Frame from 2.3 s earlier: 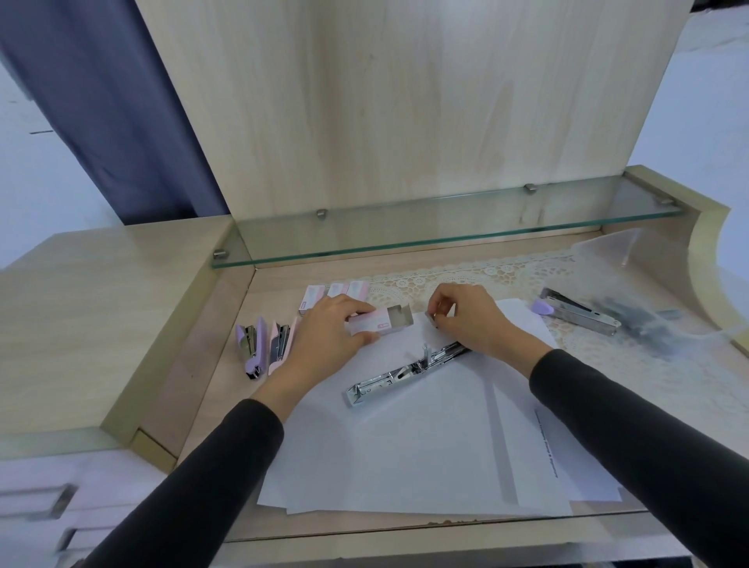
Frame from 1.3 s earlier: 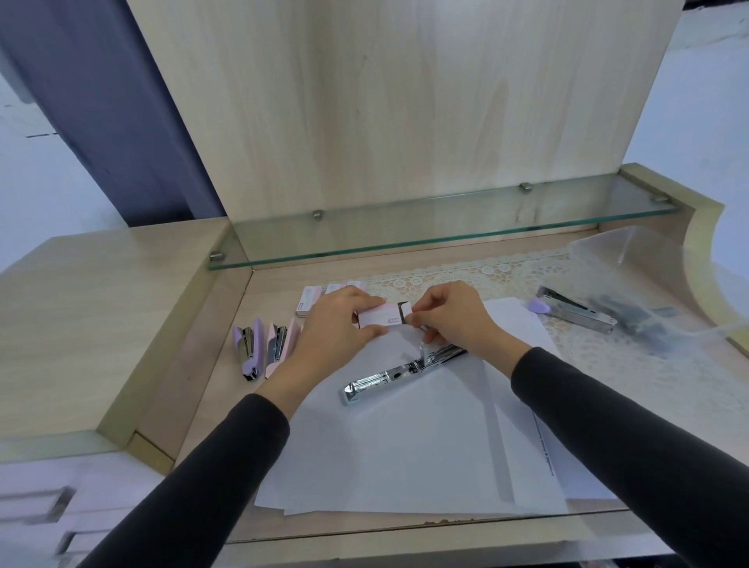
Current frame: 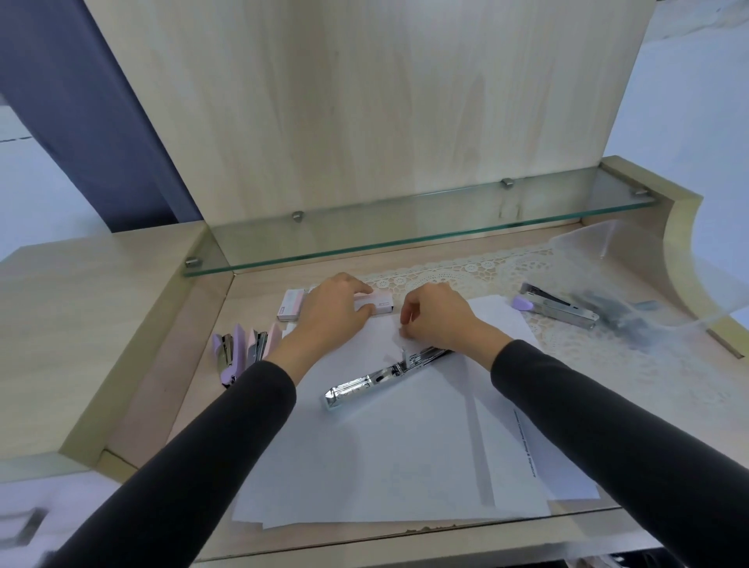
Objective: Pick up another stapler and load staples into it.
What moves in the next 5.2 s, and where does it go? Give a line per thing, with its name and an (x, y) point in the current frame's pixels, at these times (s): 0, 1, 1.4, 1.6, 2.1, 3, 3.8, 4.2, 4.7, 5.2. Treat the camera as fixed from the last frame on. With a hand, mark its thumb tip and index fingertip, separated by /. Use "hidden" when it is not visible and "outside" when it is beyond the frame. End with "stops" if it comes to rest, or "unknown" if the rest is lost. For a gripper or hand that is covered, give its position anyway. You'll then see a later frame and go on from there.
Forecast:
light blue stapler: (386, 375) (399, 365) (397, 366) (397, 366) (402, 365) (404, 370) (409, 367) (410, 368) (415, 368) (417, 368)
strip of staples: hidden (425, 324) (424, 337) (428, 336) (437, 342) (424, 366) hidden hidden hidden hidden
left hand: (372, 301)/(371, 288) (391, 362)/(391, 353) (388, 365)/(391, 351) (396, 365)/(393, 343) (404, 374)/(395, 366) (399, 382)/(396, 370) (398, 380)/(395, 369) (398, 381)/(396, 361) (405, 375)/(406, 358) (406, 387)/(414, 351)
right hand: (405, 327)/(400, 325) (420, 342)/(413, 340) (424, 339)/(418, 335) (434, 331)/(421, 333) (442, 347)/(432, 335) (432, 364)/(418, 357) (456, 367)/(451, 364) (463, 366)/(449, 358) (461, 365)/(450, 361) (459, 367)/(452, 364)

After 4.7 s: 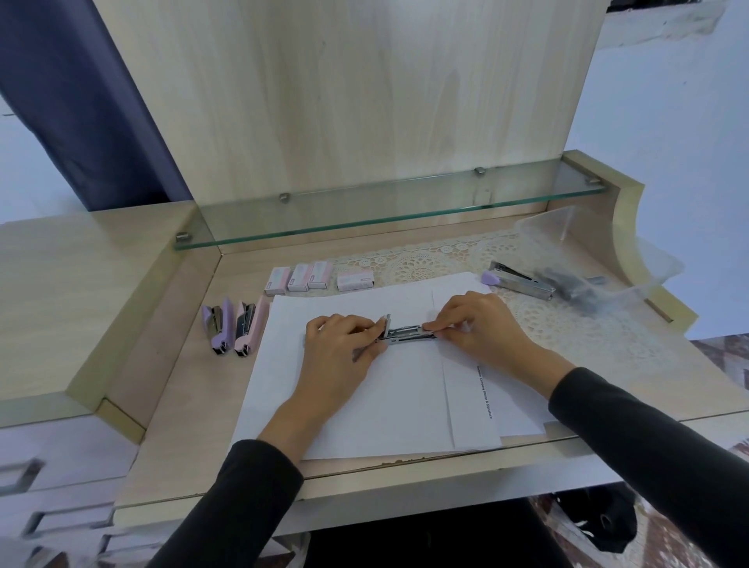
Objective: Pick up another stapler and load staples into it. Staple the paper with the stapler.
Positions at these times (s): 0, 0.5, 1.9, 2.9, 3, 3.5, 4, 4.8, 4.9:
light blue stapler: (393, 336) (395, 335) (372, 338) (413, 315) (424, 314) (487, 300) (497, 323) (495, 288) (492, 292)
left hand: (384, 337)/(385, 325) (384, 344)/(392, 318) (325, 346)/(331, 332) (351, 316)/(361, 304) (365, 318)/(373, 310) (441, 305)/(426, 306) (467, 324)/(441, 275) (445, 288)/(438, 289) (445, 289)/(438, 291)
right hand: (434, 331)/(424, 327) (432, 333)/(426, 330) (426, 328)/(423, 321) (399, 333)/(403, 314) (414, 330)/(415, 311) (465, 317)/(486, 298) (488, 315)/(506, 296) (482, 294)/(490, 289) (482, 291)/(485, 292)

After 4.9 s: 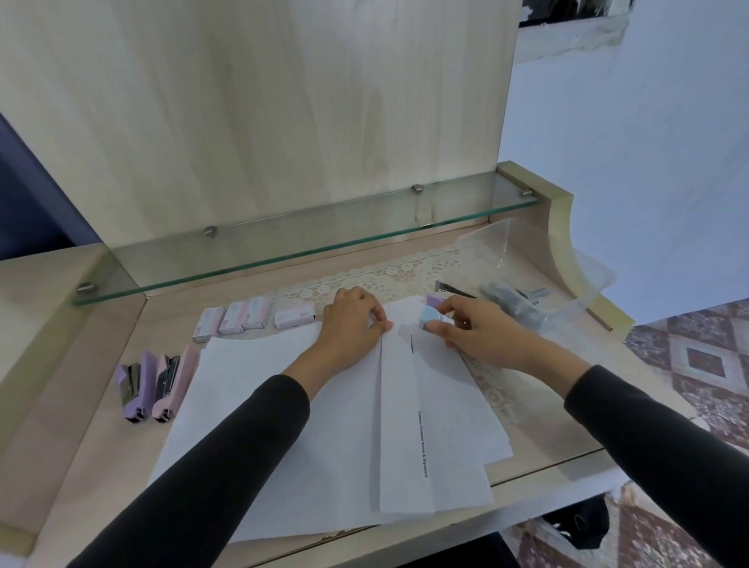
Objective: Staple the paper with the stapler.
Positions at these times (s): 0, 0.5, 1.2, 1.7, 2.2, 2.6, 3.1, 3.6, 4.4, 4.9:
light blue stapler: (435, 319) (419, 345) (432, 342) (422, 350) (416, 356) (412, 365) (440, 303) (443, 333) (417, 327) (407, 333)
white paper with folded edge: (316, 422) (316, 426) (306, 433) (315, 458) (328, 467) (315, 462) (314, 435) (317, 439) (301, 437) (291, 443)
left hand: (390, 316)/(384, 318) (388, 317)/(384, 318) (386, 338)/(400, 321) (366, 323)/(370, 292) (359, 333)/(344, 331) (343, 327)/(340, 324) (364, 285)/(373, 273) (395, 296)/(403, 288) (378, 295)/(378, 291) (375, 303)/(376, 297)
right hand: (424, 319)/(429, 318) (407, 352)/(445, 350) (418, 345)/(450, 348) (409, 376)/(424, 354) (401, 380)/(421, 357) (398, 385)/(411, 361) (434, 292)/(443, 320) (433, 330)/(432, 331) (392, 334)/(405, 320) (381, 340)/(395, 332)

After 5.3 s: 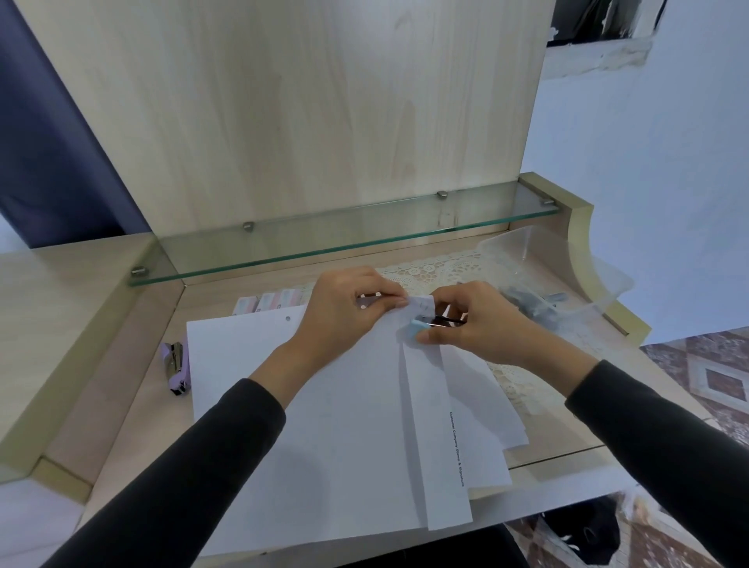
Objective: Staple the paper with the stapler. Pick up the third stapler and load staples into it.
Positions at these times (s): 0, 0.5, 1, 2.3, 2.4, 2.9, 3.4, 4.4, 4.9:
light blue stapler: (433, 326) (433, 328) (432, 327) (464, 326) (461, 320) (466, 321) stops
pink stapler: (213, 361) (213, 361) (213, 361) (213, 361) (213, 361) (213, 361) (206, 357) (192, 347) (286, 341)
white paper with folded edge: (321, 418) (315, 421) (315, 420) (342, 429) (341, 416) (360, 403) (345, 415) stops
left hand: (400, 295)/(403, 290) (394, 294)/(398, 289) (393, 295)/(397, 289) (399, 318)/(403, 313) (403, 318)/(407, 312) (355, 310)/(355, 308) (243, 320)/(249, 318) (202, 354)/(182, 339) (296, 353)/(275, 324)
right hand: (409, 330)/(429, 329) (407, 336)/(420, 324) (408, 331)/(418, 321) (462, 321)/(456, 305) (457, 314)/(457, 301) (420, 332)/(420, 316) (419, 353)/(416, 340) (408, 362)/(402, 357) (337, 333)/(340, 308)

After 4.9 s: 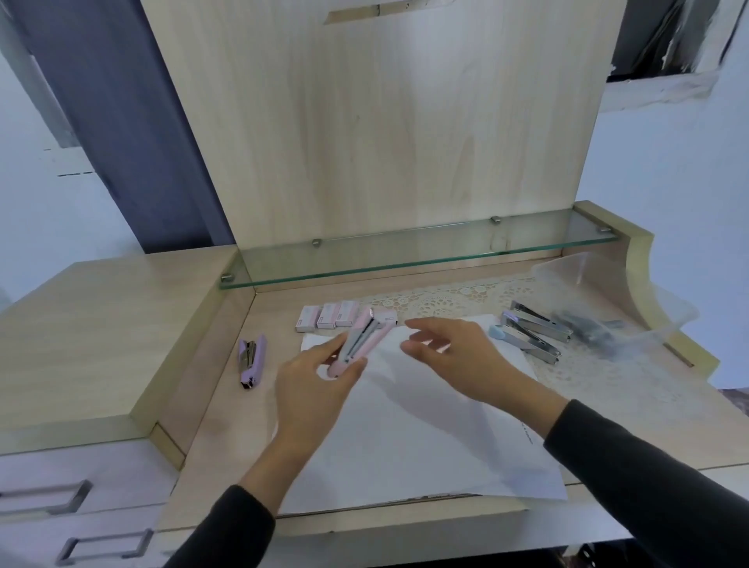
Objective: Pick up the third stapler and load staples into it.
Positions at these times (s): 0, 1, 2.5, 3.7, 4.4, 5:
pink stapler: (362, 341) (405, 362) (388, 379) (428, 382) (424, 387) (423, 388)
left hand: (363, 356)/(344, 328) (414, 359)/(412, 347) (365, 415)/(341, 344) (413, 390)/(433, 379) (411, 391)/(430, 380) (412, 398)/(428, 384)
right hand: (402, 339)/(402, 318) (425, 353)/(409, 345) (447, 373)/(442, 365) (445, 384)/(440, 371) (441, 385)/(439, 373) (440, 387)/(439, 377)

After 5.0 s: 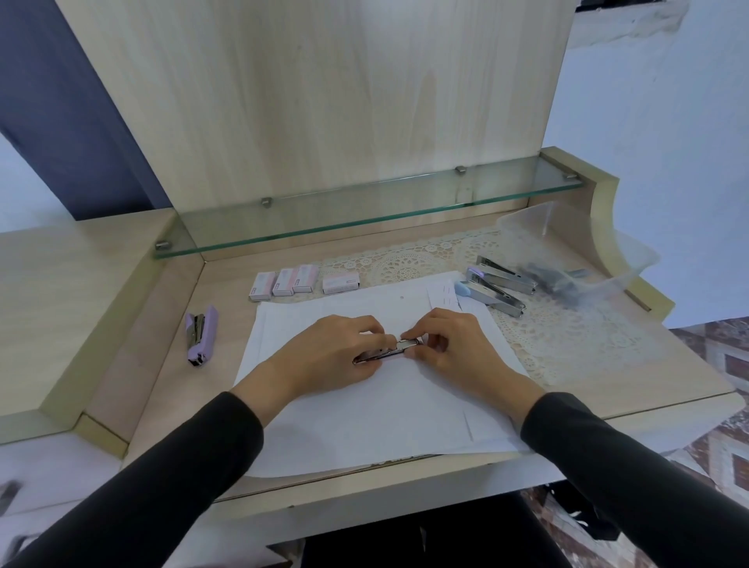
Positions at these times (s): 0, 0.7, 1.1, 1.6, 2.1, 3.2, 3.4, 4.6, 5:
pink stapler: (386, 351) (387, 350) (385, 352) (380, 351) (380, 353) (381, 352) (372, 352) (367, 342) (364, 346)
left hand: (375, 362)/(392, 347) (383, 359)/(389, 350) (383, 356)/(392, 350) (379, 359)/(386, 350) (381, 358)/(392, 345) (373, 347)/(379, 343) (354, 343)/(355, 338) (364, 352)/(361, 332) (364, 352)/(362, 332)
right hand: (404, 349)/(403, 339) (404, 347)/(400, 338) (405, 348)/(401, 340) (405, 347)/(401, 340) (406, 347)/(402, 340) (407, 346)/(402, 341) (408, 344)/(402, 341) (416, 348)/(403, 337) (407, 347)/(381, 341)

